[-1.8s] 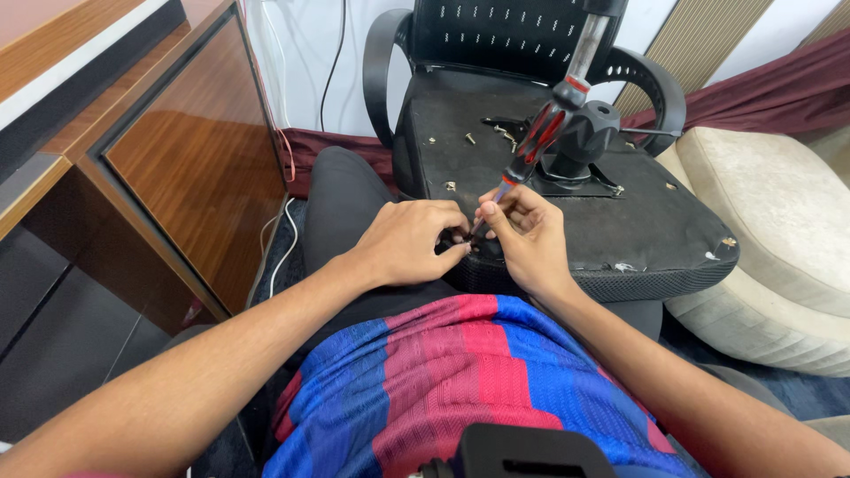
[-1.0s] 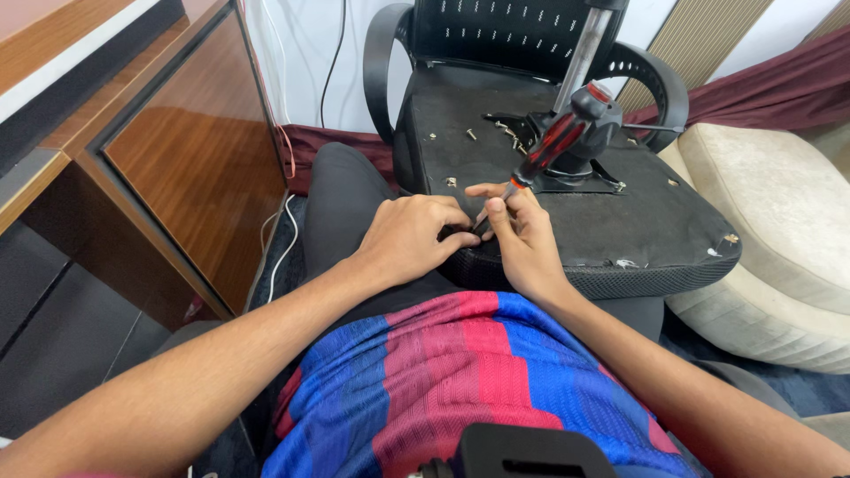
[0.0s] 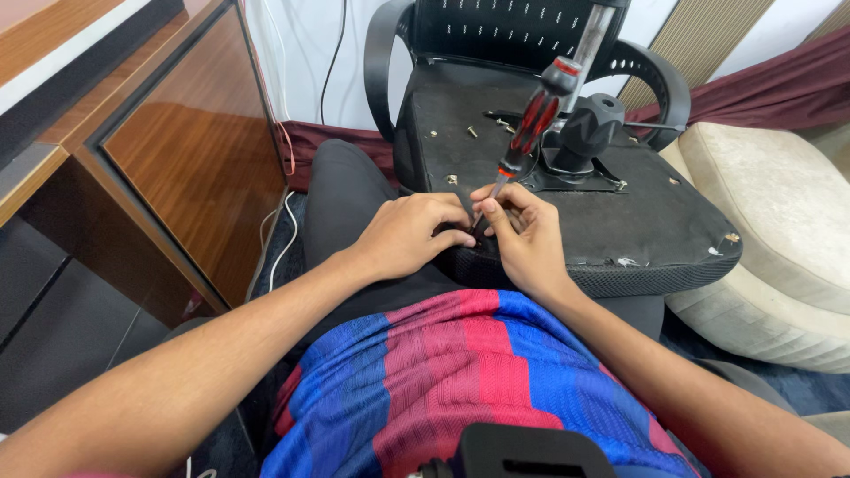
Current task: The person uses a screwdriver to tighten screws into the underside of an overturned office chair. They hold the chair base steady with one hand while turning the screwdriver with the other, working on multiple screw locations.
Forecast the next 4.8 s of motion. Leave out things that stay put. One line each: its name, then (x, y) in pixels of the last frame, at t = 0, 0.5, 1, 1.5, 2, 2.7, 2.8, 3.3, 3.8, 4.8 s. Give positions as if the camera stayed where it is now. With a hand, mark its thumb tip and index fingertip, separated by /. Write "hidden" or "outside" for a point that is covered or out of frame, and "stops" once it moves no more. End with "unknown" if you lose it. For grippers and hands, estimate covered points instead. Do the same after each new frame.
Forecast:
red and black screwdriver: (525, 139) (529, 143) (526, 146) (525, 139) (536, 146) (541, 150) (543, 148) (541, 162) (561, 150) (546, 149)
right hand: (484, 202)/(478, 202) (489, 197)/(471, 198) (478, 206)/(486, 200) (484, 203)/(482, 204) (490, 197)/(473, 195) (487, 200)/(487, 195) (488, 200)/(483, 193) (479, 207)/(470, 211) (503, 192)/(495, 196) (494, 196)/(488, 200)

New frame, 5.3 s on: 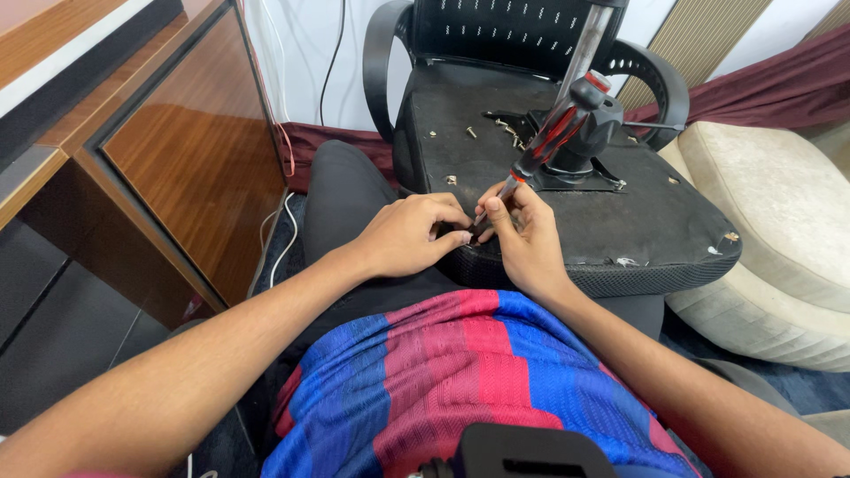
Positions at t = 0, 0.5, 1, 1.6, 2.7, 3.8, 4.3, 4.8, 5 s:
red and black screwdriver: (542, 149) (544, 148) (544, 148) (544, 150) (536, 144) (505, 142) (512, 139) (521, 133) (519, 131)
right hand: (488, 199)/(484, 203) (490, 199)/(485, 201) (490, 199)/(485, 202) (490, 199)/(485, 201) (485, 201)/(480, 209) (479, 205)/(472, 206) (475, 206)/(475, 208) (477, 206)/(469, 190) (479, 206)/(471, 192)

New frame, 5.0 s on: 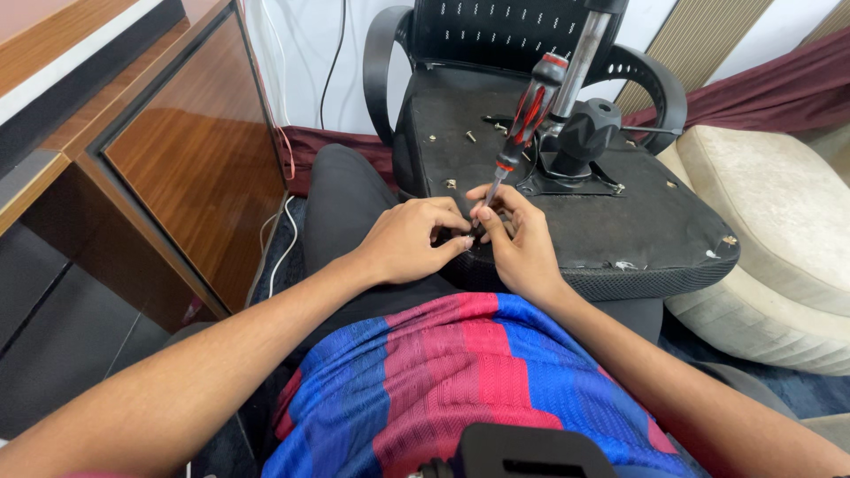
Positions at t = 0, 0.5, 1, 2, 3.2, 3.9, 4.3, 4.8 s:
red and black screwdriver: (518, 137) (547, 155) (546, 159) (499, 142) (537, 149) (490, 139) (485, 140) (500, 135)
right hand: (478, 211)/(470, 197) (485, 204)/(480, 215) (493, 201)/(482, 220) (476, 213)/(472, 213) (487, 205)/(478, 221) (474, 213)/(475, 204) (473, 214)/(468, 209) (478, 209)/(471, 213)

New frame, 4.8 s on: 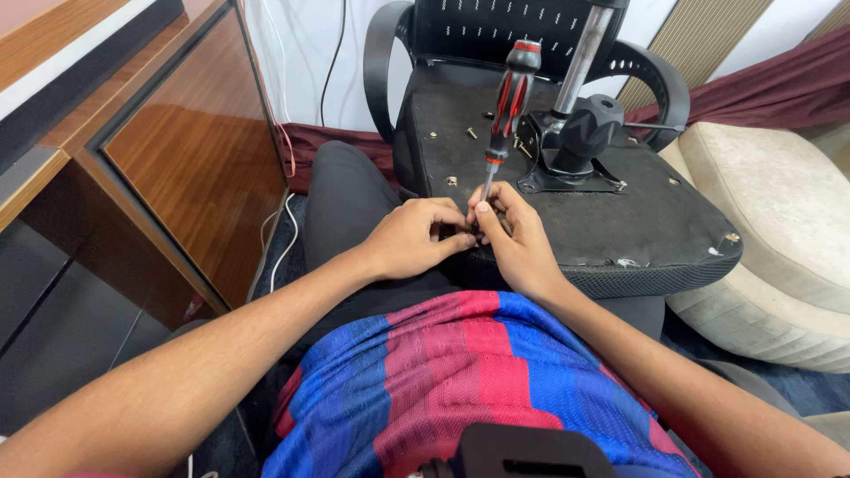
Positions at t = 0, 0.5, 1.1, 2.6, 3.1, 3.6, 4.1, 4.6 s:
red and black screwdriver: (502, 130) (508, 135) (540, 147) (512, 135) (548, 151) (539, 141) (534, 143) (521, 136)
right hand: (479, 205)/(472, 209) (480, 203)/(477, 212) (486, 200)/(474, 213) (481, 203)/(475, 211) (494, 196)/(480, 210) (489, 197)/(479, 196) (489, 200)/(467, 202) (481, 199)/(471, 182)

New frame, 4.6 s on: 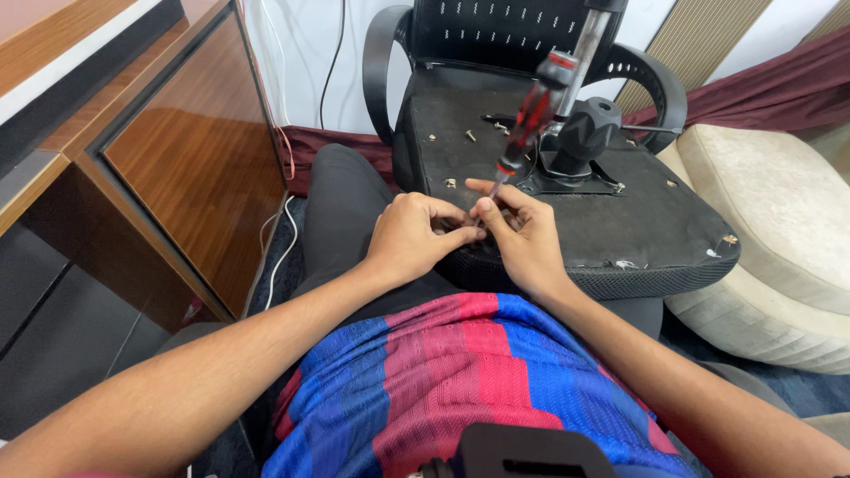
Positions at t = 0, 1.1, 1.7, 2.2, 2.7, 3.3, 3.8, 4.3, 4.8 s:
red and black screwdriver: (519, 139) (546, 156) (556, 151) (499, 165) (499, 187) stops
left hand: (481, 235)/(469, 227) (478, 231)/(468, 225) (472, 237)/(479, 227) (471, 239)/(479, 236) (479, 241)/(474, 236) (476, 243)/(472, 238) (486, 239)/(460, 234) (459, 237)/(459, 237) (460, 248)/(461, 236)
right hand: (480, 202)/(470, 185) (498, 194)/(487, 211) (516, 182)/(505, 204) (522, 200)/(514, 207) (523, 210)/(526, 210) (502, 215)/(509, 178) (477, 255)/(473, 231) (466, 241)/(476, 233) (466, 244)/(470, 233)

